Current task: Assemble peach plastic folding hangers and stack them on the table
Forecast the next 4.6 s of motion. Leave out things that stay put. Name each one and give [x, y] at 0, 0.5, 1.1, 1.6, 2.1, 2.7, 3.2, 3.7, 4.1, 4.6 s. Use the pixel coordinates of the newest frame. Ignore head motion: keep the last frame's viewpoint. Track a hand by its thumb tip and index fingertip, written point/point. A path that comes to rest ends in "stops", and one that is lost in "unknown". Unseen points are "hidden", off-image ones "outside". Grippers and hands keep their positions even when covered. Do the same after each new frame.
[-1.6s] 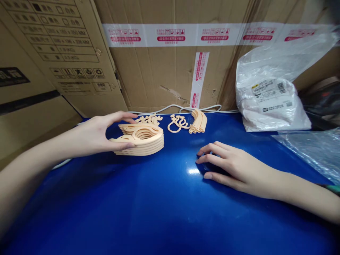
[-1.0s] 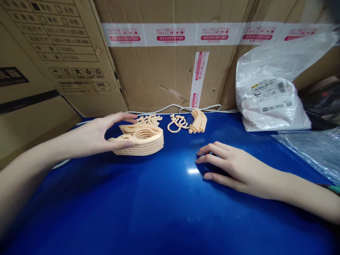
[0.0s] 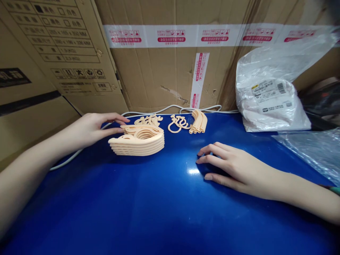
peach plastic hanger hook: [184, 124] [184, 124] [184, 124] [184, 124] [182, 124] [180, 117] [191, 163] [184, 177] stops
left hand: [132, 126]/[129, 124] [127, 117]/[133, 109] [185, 198]/[192, 169] [183, 198]/[191, 171] [183, 197]/[191, 169] [183, 196]/[189, 169] [184, 196]/[187, 161] [184, 197]/[186, 165] stops
right hand: [207, 177]/[199, 168] [207, 176]/[199, 166] [204, 170]/[196, 158] [197, 148]/[193, 143] [184, 125]/[186, 127] [184, 124]/[184, 125] [202, 170]/[202, 174] [187, 167]/[191, 166] [192, 114]/[203, 113] [200, 117]/[204, 120]

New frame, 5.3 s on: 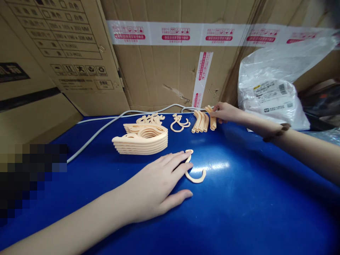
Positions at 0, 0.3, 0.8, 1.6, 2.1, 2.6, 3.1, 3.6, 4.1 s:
peach plastic hanger hook: [190, 176] [197, 196] [197, 193] [197, 193] [197, 193] [197, 193] [195, 192] [214, 163] [199, 143]
peach plastic hanger arm: [211, 118] [212, 141] [202, 157] [205, 159] [205, 159] [205, 157] [203, 157] [206, 162] [176, 201]
peach plastic hanger arm: [215, 118] [215, 139] [204, 153] stops
left hand: [192, 194]/[195, 168] [198, 208]/[203, 179] [189, 182]/[193, 159] [189, 180]/[190, 158] [189, 181]/[190, 157] [188, 180]/[191, 157] [187, 178]/[191, 157] [185, 169]/[189, 164] [171, 165]/[183, 174]
right hand: [209, 115]/[210, 115] [209, 138]/[206, 132] [203, 160]/[202, 157] [199, 157]/[201, 154] [200, 160]/[201, 156] [200, 157]/[200, 153] [202, 182]/[195, 179] [204, 162]/[204, 162] [198, 150]/[204, 158]

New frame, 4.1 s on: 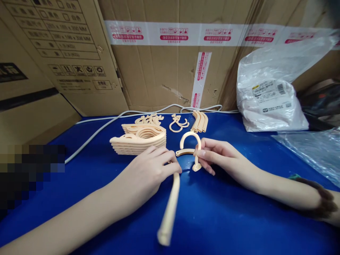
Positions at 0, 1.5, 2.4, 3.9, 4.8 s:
peach plastic hanger arm: [172, 202] [156, 203] [163, 174] [164, 171] [160, 172]
left hand: [168, 166]/[180, 175] [180, 176]/[168, 175] [184, 179]/[183, 174] [187, 179]/[184, 174] [187, 180]/[187, 167]
right hand: [195, 150]/[201, 159] [193, 152]/[194, 158] [198, 152]/[193, 139] [197, 156]/[192, 141] [196, 158]/[193, 144]

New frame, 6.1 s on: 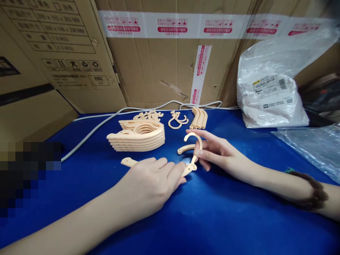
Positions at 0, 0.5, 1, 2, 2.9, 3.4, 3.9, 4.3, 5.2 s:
peach plastic hanger hook: [198, 145] [198, 146] [198, 146] [190, 143] [183, 146] stops
peach plastic hanger arm: [158, 170] [158, 171] [158, 171] [157, 177] [156, 189] [156, 186] [155, 186] [156, 186] [156, 190]
peach plastic hanger arm: [202, 147] [202, 147] [202, 147] [200, 145] [208, 166] [212, 170] [208, 169] stops
left hand: [186, 179]/[182, 169] [187, 180]/[182, 170] [187, 180]/[182, 169] [184, 167]/[182, 172] [184, 168]/[180, 167] [184, 161]/[182, 166] [183, 160]/[180, 166] [183, 160]/[182, 167] [185, 166]/[182, 167]
right hand: [196, 152]/[186, 132] [195, 154]/[185, 133] [195, 154]/[184, 135] [197, 154]/[189, 151] [198, 160]/[194, 167] [192, 180]/[201, 177] [193, 177]/[199, 180] [192, 178]/[197, 178] [195, 177]/[201, 179]

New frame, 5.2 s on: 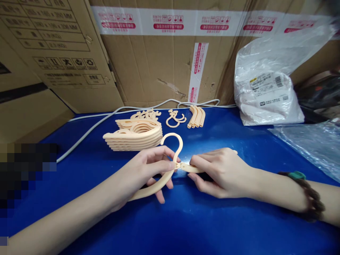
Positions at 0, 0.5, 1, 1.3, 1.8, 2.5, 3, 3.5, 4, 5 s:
peach plastic hanger hook: [178, 145] [177, 145] [179, 145] [180, 144] [179, 145] [179, 145] [182, 143] [183, 144] [185, 144] [185, 143]
peach plastic hanger arm: [153, 188] [153, 188] [153, 188] [153, 188] [152, 188] [153, 187] [157, 183] [159, 182] [162, 182] [142, 168]
peach plastic hanger arm: [205, 168] [205, 169] [204, 168] [204, 168] [203, 168] [203, 172] [205, 171] [206, 171] [206, 171] [203, 156]
left hand: [182, 164]/[179, 165] [181, 164]/[178, 166] [182, 162]/[180, 166] [183, 160]/[183, 166] [182, 161]/[181, 168] [183, 162]/[175, 172] [185, 163]/[183, 171] [183, 161]/[183, 178] [182, 164]/[183, 179] [178, 168]/[169, 175]
right hand: [192, 175]/[199, 177] [193, 174]/[199, 177] [191, 173]/[196, 175] [190, 173]/[192, 172] [189, 173]/[191, 170] [190, 178]/[189, 173] [192, 176]/[195, 177] [193, 174]/[197, 177] [192, 174]/[194, 177] [190, 168]/[194, 164]

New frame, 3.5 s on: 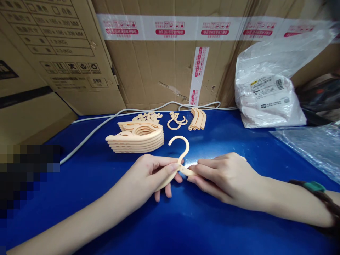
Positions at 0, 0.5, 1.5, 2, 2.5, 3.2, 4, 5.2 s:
peach plastic hanger hook: [184, 147] [186, 147] [187, 146] [184, 145] [185, 147] [181, 143] [187, 142] [192, 154]
peach plastic hanger arm: [161, 185] [164, 185] [143, 171] [144, 171] [145, 171] [146, 171] [171, 182] [184, 164]
peach plastic hanger arm: [207, 174] [207, 174] [204, 159] [202, 154] [194, 147] [188, 144] [191, 139] [185, 146]
left hand: [184, 164]/[184, 181] [184, 167]/[185, 182] [179, 171]/[171, 178] [177, 169]/[167, 178] [178, 170]/[171, 177] [178, 173]/[171, 178] [183, 185]/[183, 183] [176, 165]/[182, 163]
right hand: [194, 177]/[199, 180] [193, 178]/[195, 180] [192, 171]/[195, 167] [197, 175]/[193, 171] [194, 168]/[190, 163] [193, 171]/[184, 156] [197, 153]/[196, 153] [208, 149]/[193, 140]

